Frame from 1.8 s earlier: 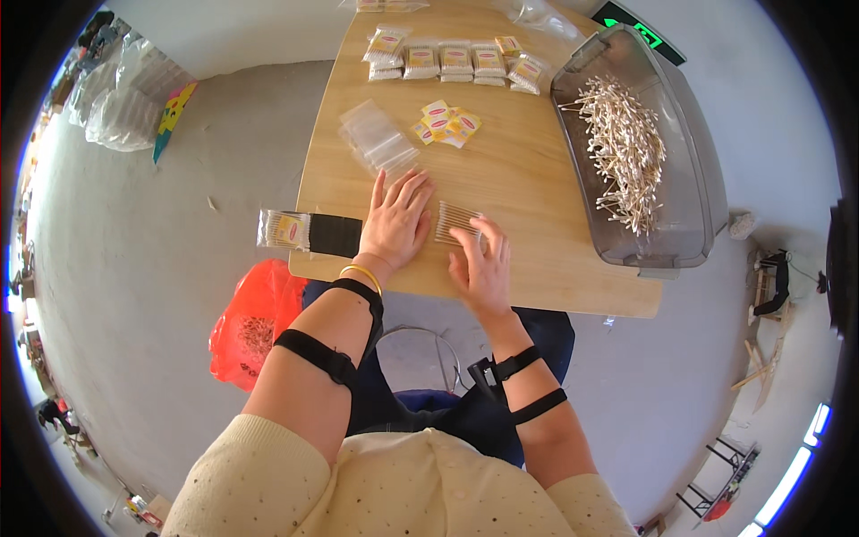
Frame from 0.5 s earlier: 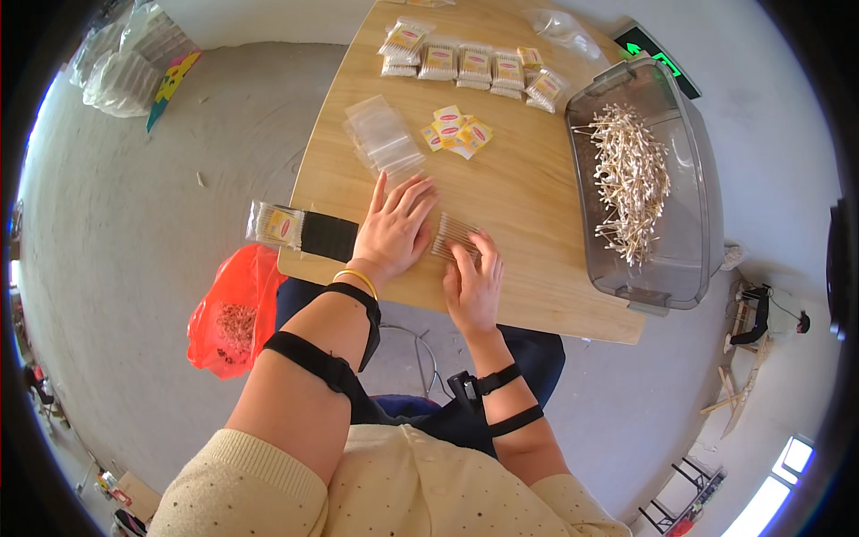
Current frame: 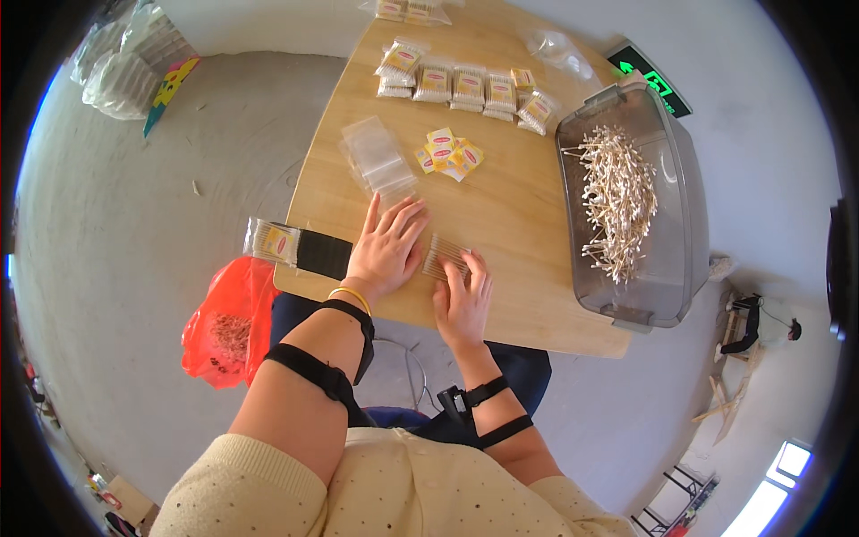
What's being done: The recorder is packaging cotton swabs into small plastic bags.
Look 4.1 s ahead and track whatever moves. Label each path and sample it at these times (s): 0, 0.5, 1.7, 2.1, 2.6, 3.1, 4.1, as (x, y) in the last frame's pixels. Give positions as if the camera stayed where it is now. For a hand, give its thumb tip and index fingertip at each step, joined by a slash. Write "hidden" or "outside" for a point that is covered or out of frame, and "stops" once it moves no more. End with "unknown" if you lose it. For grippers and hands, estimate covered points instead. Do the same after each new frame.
right hand: (442, 285)/(445, 262) (444, 283)/(449, 256) (436, 272)/(463, 241) (436, 271)/(462, 242) (433, 272)/(459, 241) (433, 273)/(458, 241) (449, 274)/(456, 255)

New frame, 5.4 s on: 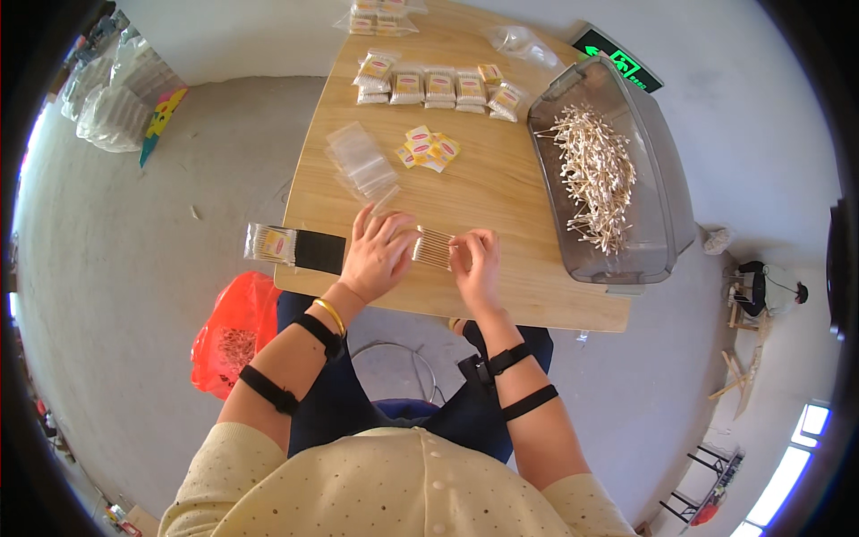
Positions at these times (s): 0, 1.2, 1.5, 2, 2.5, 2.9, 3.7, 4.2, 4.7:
single wooden cotton swab: hidden hidden (379, 261) (417, 315) (435, 355) (454, 286) hidden hidden hidden
left hand: (405, 251)/(416, 234) (391, 256)/(387, 236) (386, 269)/(381, 254) (424, 320)/(421, 310) (410, 358)/(413, 350) (406, 329)/(397, 294) (387, 245)/(385, 239) stops
right hand: (453, 249)/(456, 242) (444, 233)/(445, 235) (441, 231)/(445, 233) (430, 329)/(431, 325) (448, 363)/(450, 352) (457, 296)/(460, 293) (449, 246)/(450, 231) (451, 274)/(459, 257) (440, 241)/(443, 241)

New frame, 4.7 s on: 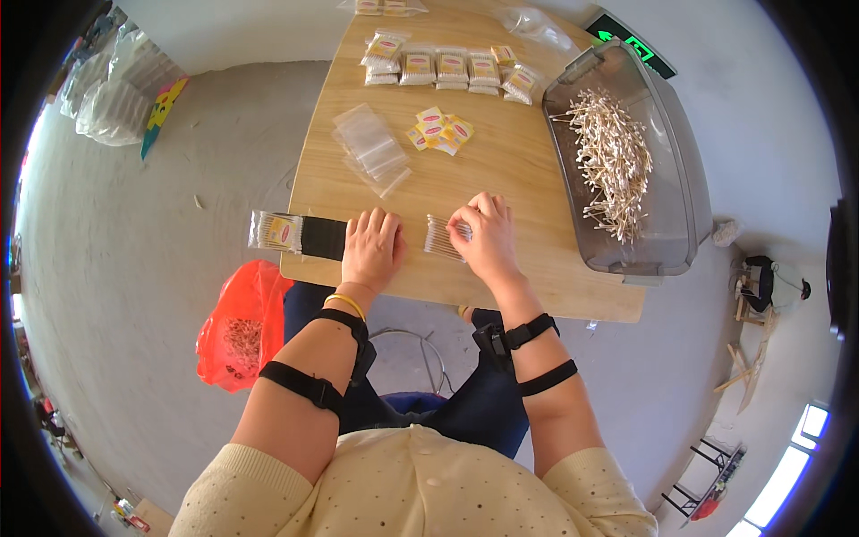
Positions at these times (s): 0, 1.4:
row of cotton swabs: (447, 238) (443, 272)
single wooden cotton swab: (450, 227) (429, 292)
left hand: (398, 236)/(395, 229) (426, 306)/(426, 300)
right hand: (454, 227)/(457, 227) (428, 310)/(434, 299)

